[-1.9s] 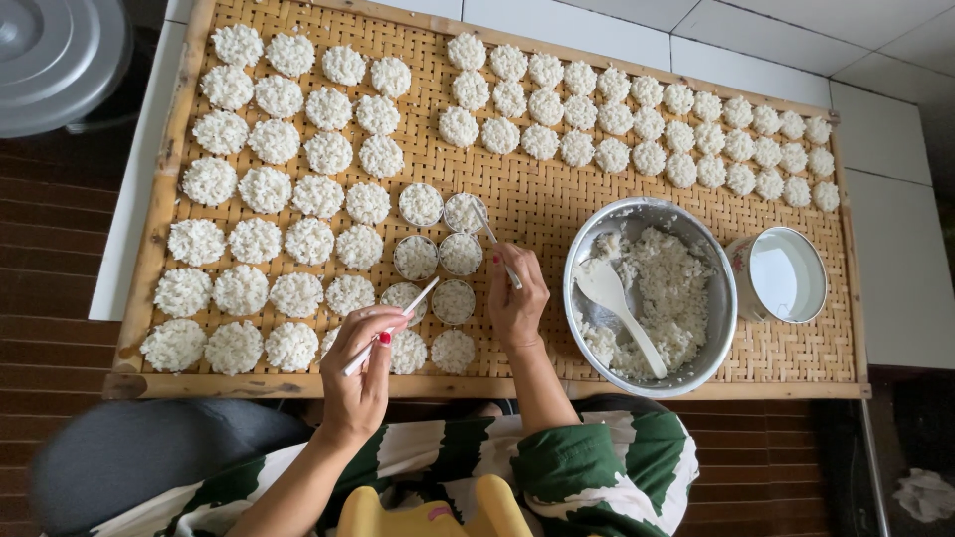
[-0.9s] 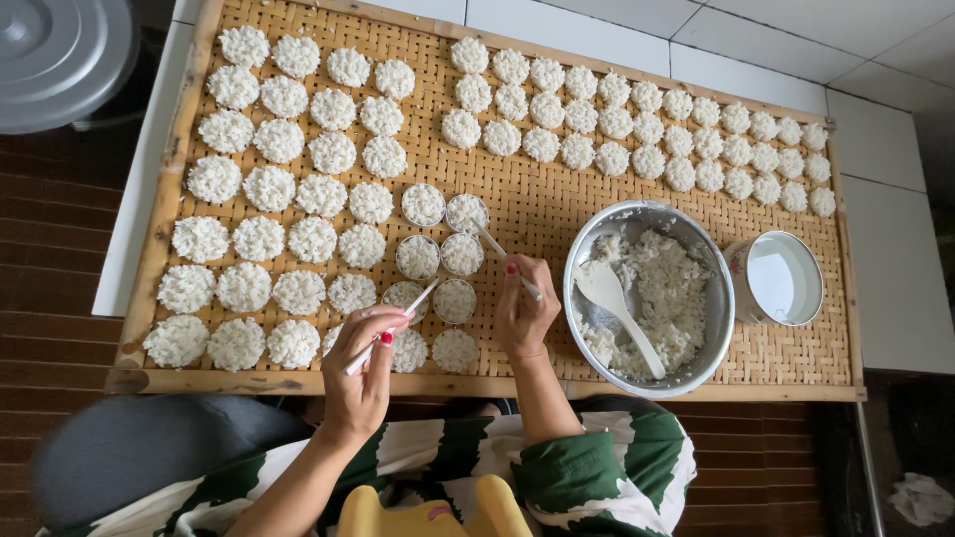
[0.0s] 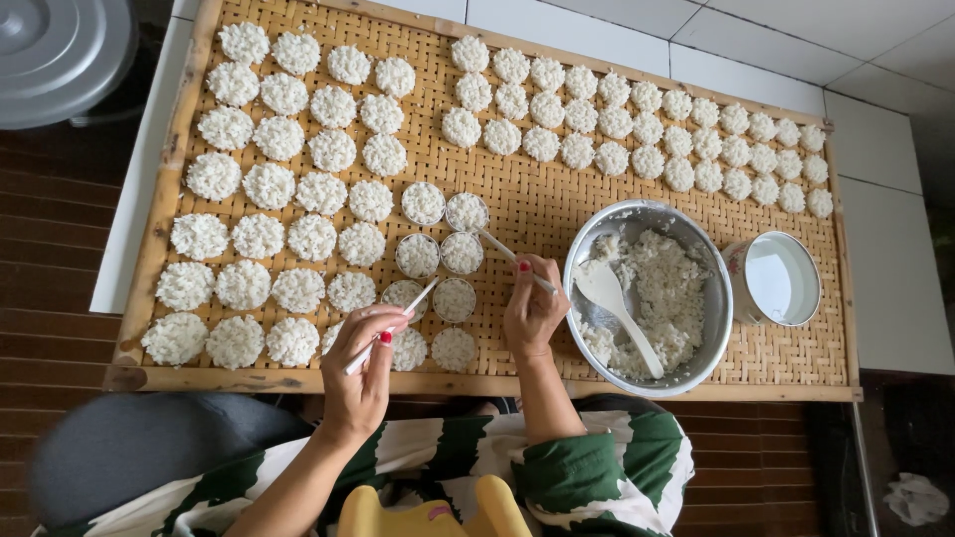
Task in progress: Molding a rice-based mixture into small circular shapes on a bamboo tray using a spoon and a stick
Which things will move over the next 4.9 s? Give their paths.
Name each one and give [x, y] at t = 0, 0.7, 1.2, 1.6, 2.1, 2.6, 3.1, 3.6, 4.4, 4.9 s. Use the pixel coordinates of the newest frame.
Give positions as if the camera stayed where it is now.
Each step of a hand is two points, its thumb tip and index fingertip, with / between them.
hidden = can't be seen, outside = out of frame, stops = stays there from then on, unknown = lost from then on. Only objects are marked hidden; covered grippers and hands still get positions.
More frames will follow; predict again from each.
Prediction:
white chopstick: [516, 260] [511, 260] [508, 256] [510, 254] [506, 257] [499, 257] [502, 256] [492, 257] [491, 248] [508, 245]
right hand: [530, 261]/[514, 259] [521, 264]/[508, 259] [514, 262]/[503, 260] [518, 261]/[509, 257] [513, 262]/[502, 257] [507, 263]/[495, 257] [510, 263]/[498, 258] [501, 264]/[490, 262] [496, 255]/[487, 248] [515, 254]/[505, 246]

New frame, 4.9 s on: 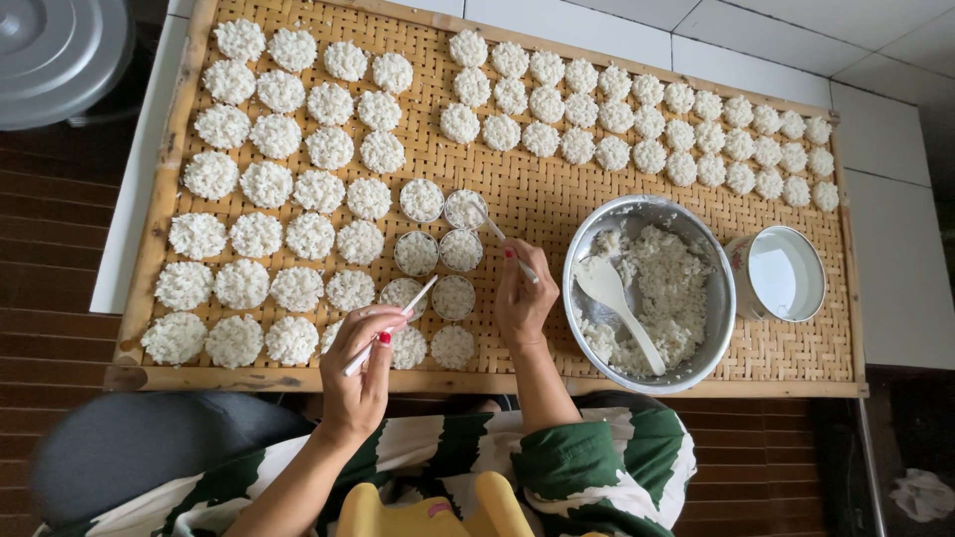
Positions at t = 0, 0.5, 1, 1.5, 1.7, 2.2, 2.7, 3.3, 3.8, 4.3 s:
white chopstick: [392, 324] [387, 344] [392, 349] [393, 350] [395, 350] [392, 348] [394, 348] [392, 348] [378, 344] [332, 362]
white chopstick: [506, 242] [513, 255] [516, 258] [517, 261] [518, 257] [516, 261] [516, 257] [512, 251] [509, 251] [370, 397]
left hand: [386, 331]/[407, 320] [385, 356]/[398, 338] [390, 362]/[405, 343] [393, 362]/[405, 343] [393, 363]/[407, 344] [390, 362]/[405, 341] [393, 361]/[405, 342] [388, 364]/[403, 343] [376, 354]/[390, 340] [335, 348]/[363, 343]
right hand: [514, 250]/[504, 242] [523, 259]/[518, 254] [525, 267]/[519, 261] [524, 267]/[520, 261] [525, 264]/[520, 259] [526, 268]/[520, 262] [521, 267]/[516, 258] [520, 265]/[514, 257] [514, 262]/[511, 252] [391, 422]/[374, 417]

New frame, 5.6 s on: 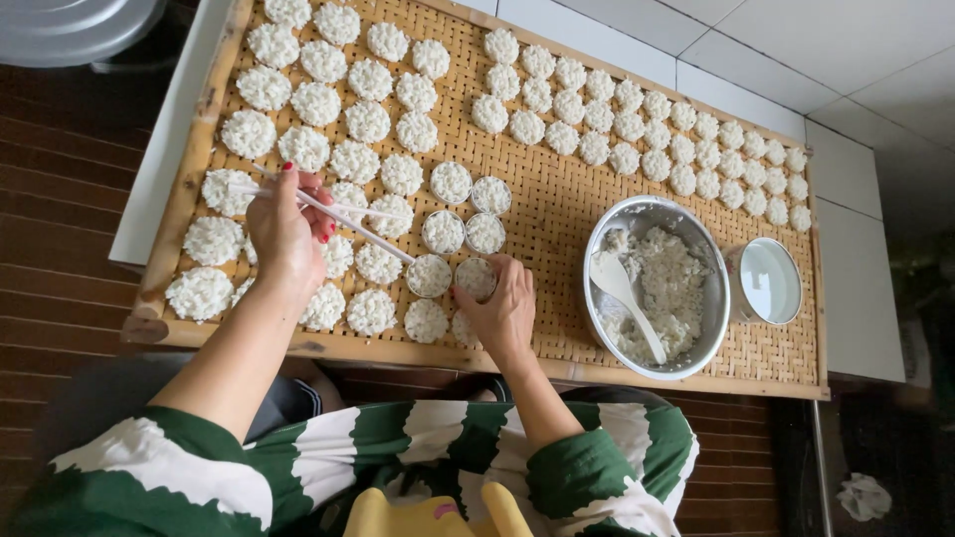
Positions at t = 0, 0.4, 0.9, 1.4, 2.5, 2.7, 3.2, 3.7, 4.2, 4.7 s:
white chopstick: [315, 201] [333, 203] [334, 203] [327, 198] [328, 197] [328, 199] [323, 198] stops
small ring mold: [476, 277] [475, 276] [476, 274] [483, 261] [498, 155] [497, 157] [487, 148] stops
left hand: [283, 163]/[309, 180] [306, 166]/[330, 184] [307, 168]/[332, 184] [299, 164]/[322, 180] [300, 163]/[325, 179] [299, 165]/[324, 181] [293, 162]/[320, 179] stops
right hand: [460, 292]/[491, 262] [466, 297]/[488, 256] [465, 294]/[487, 253] [475, 274]/[501, 239] [484, 170]/[509, 143] [484, 170]/[512, 142] [464, 219]/[466, 226] [444, 289]/[412, 244] [463, 278]/[421, 249] [446, 291]/[413, 245]

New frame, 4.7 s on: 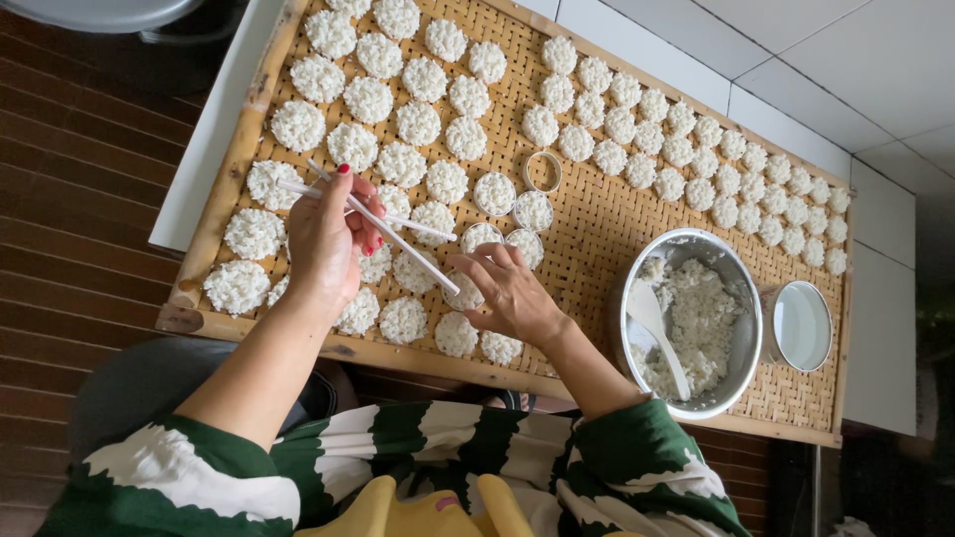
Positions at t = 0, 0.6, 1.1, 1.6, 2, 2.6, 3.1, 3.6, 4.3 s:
small ring mold: [464, 289] [463, 290] [463, 291] [463, 291] [462, 292] [466, 289] [524, 176] [512, 148] [510, 149]
right hand: [477, 311]/[451, 262] [478, 316]/[448, 259] [480, 308]/[451, 256] [487, 306]/[444, 264] [486, 307]/[446, 259] [479, 309]/[457, 259] [506, 196]/[532, 153] [492, 165]/[523, 135] [492, 166]/[514, 149]

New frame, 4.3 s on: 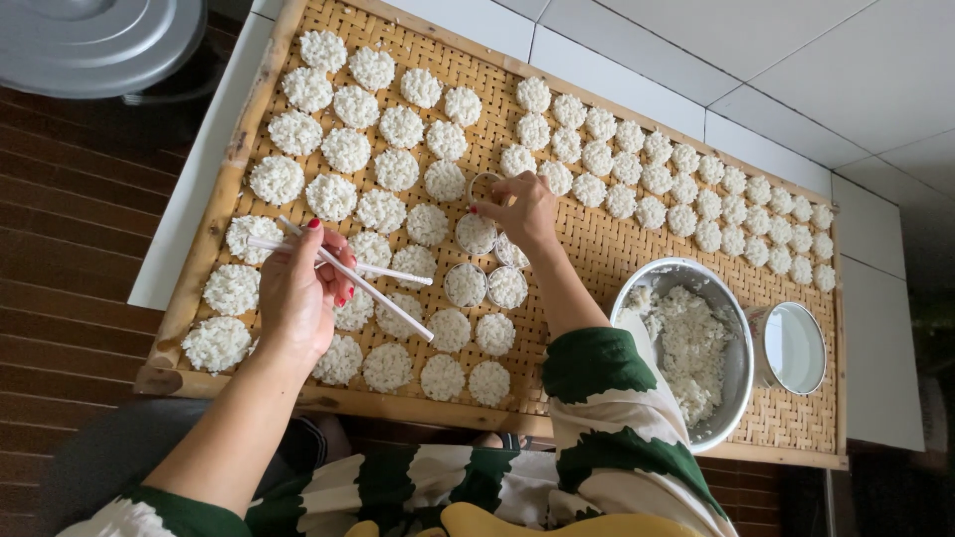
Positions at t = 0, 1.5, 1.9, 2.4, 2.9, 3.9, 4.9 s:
white chopstick: [340, 261] [572, 413] [593, 417] [586, 415] [580, 408] [574, 409] [533, 402]
white chopstick: [357, 277] [552, 426] [582, 435] [576, 437] [574, 424] [570, 425] [534, 416]
white plastic rice paddle: [634, 328] [755, 373] [713, 413] [659, 385] [650, 380] [640, 381] [632, 295]
left hand: [312, 224]/[337, 243] [590, 377]/[579, 379] [614, 381]/[601, 395] [608, 390]/[602, 402] [611, 402]/[587, 359] [609, 402]/[584, 361] [561, 370]/[553, 356]
right hand: [471, 208]/[491, 190] [774, 425]/[770, 390] [734, 460]/[724, 429] [694, 436]/[683, 409] [678, 424]/[670, 401] [672, 426]/[664, 399] [658, 351]/[656, 321]

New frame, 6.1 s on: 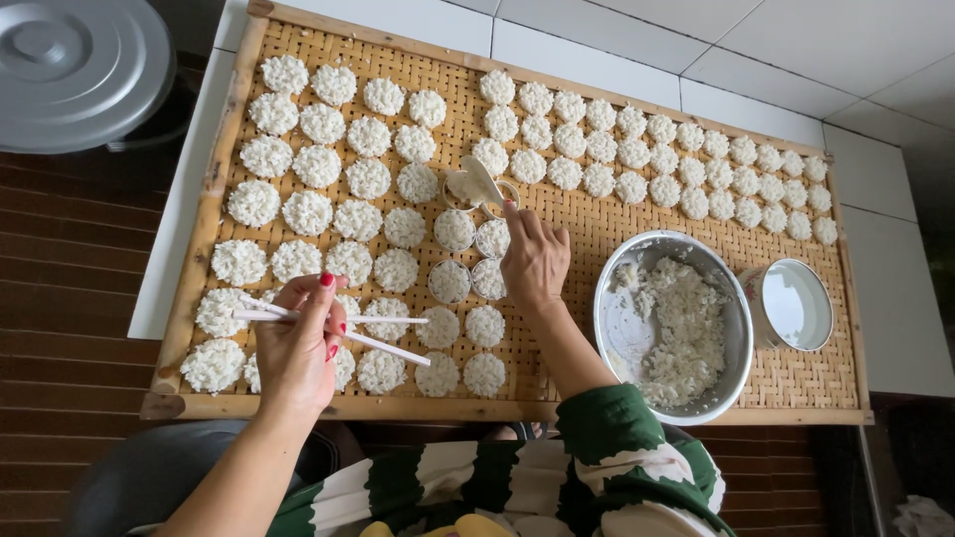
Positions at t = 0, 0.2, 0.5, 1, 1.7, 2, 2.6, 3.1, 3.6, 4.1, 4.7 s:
white chopstick: [331, 318] [333, 318] [333, 320] [332, 321] [349, 333] [479, 407] [565, 412] stops
white chopstick: [337, 330] [339, 330] [339, 332] [337, 333] [353, 346] [474, 419] [568, 411] stops
white plastic rice paddle: [488, 185] [487, 181] [486, 178] [489, 178] [528, 196] [661, 282] [637, 377] [632, 369] [638, 366] [643, 364] [656, 354]
left hand: [326, 274]/[338, 279] [329, 276]/[343, 281] [329, 279]/[343, 284] [328, 281]/[342, 287] [346, 293]/[357, 296] [482, 353]/[492, 354] [582, 372]/[581, 384] [588, 372]/[590, 381] [594, 378]/[594, 390] [594, 379]/[592, 389] [589, 379]/[586, 369]
right hand: [525, 231]/[507, 202] [521, 228]/[506, 199] [518, 226]/[504, 199] [519, 227]/[510, 198] [543, 245]/[546, 222] [680, 338]/[683, 306] [680, 407]/[662, 386] [680, 409]/[665, 385] [676, 395]/[663, 374] [687, 398]/[677, 371] [699, 390]/[690, 366]

